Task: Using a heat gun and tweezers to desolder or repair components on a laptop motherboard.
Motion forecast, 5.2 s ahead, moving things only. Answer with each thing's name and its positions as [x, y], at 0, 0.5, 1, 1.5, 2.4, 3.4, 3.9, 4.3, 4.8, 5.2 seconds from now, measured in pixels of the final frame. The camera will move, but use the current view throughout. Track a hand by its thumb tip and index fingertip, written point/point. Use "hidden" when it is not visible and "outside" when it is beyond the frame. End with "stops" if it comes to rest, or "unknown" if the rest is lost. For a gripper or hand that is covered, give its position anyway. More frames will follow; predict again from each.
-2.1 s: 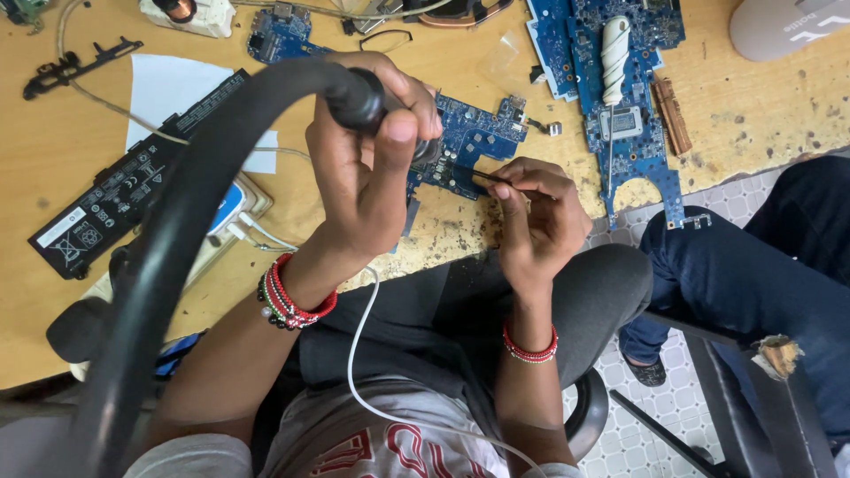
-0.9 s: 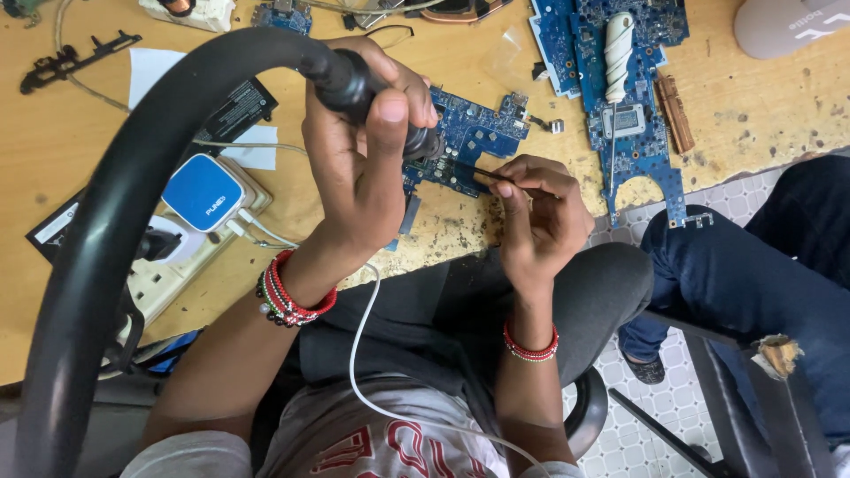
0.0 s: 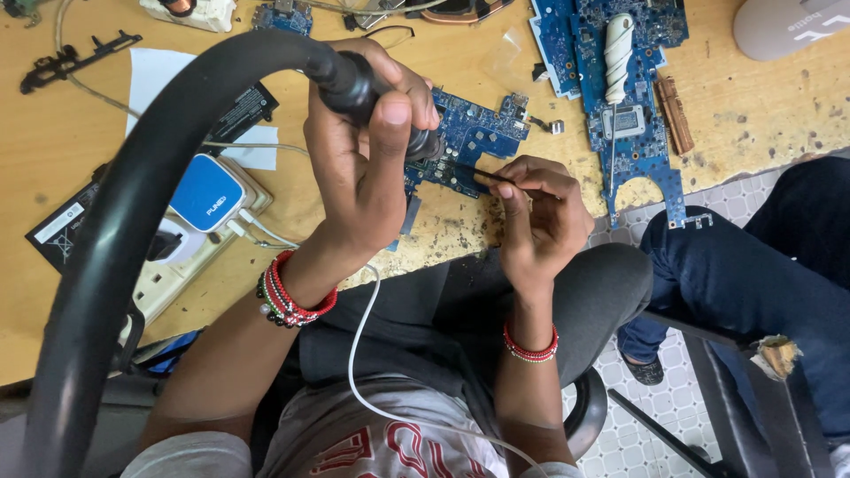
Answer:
black heat gun with hose: [365, 94] [367, 97] [364, 95] [367, 95] [367, 95] [371, 99] [371, 102] [372, 103] stops
black tweezers: [499, 178] [499, 178] [500, 177] [500, 179] [500, 179] [534, 189] stops
left hand: [395, 104]/[400, 83] [395, 104]/[403, 85] [393, 104]/[399, 84] [396, 105]/[401, 84] [395, 105]/[400, 81] [398, 107]/[402, 85] [399, 110]/[405, 89] [399, 111]/[406, 91] [402, 114]/[410, 93] [408, 123]/[414, 96]
right hand: [505, 180]/[518, 185] [505, 180]/[518, 185] [506, 179]/[518, 184] [505, 179]/[517, 185] [505, 180]/[517, 185] [539, 193]/[549, 190] [549, 194]/[551, 189] [546, 190]/[548, 188] stops

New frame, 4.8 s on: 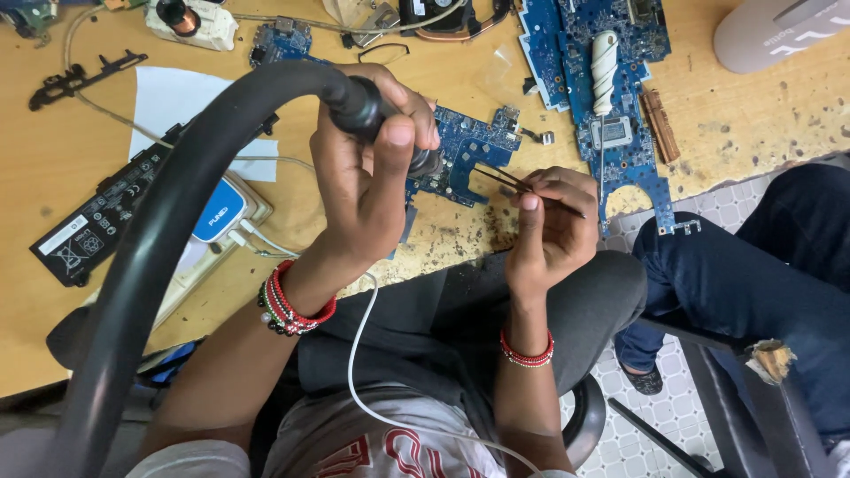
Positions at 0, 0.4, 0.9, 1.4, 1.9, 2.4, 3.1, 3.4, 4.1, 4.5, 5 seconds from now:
black tweezers: [529, 190] [529, 192] [527, 192] [525, 191] [525, 192] [525, 191] [530, 184] [529, 192] [522, 194] [515, 195] [506, 191]
right hand: [535, 195]/[539, 193] [535, 196]/[538, 194] [533, 197]/[538, 195] [532, 196]/[536, 193] [531, 196]/[535, 194] [531, 196]/[536, 195] [538, 195]/[543, 193] [531, 193]/[544, 198] [518, 191]/[534, 198] [508, 193]/[527, 199] [503, 190]/[520, 193]

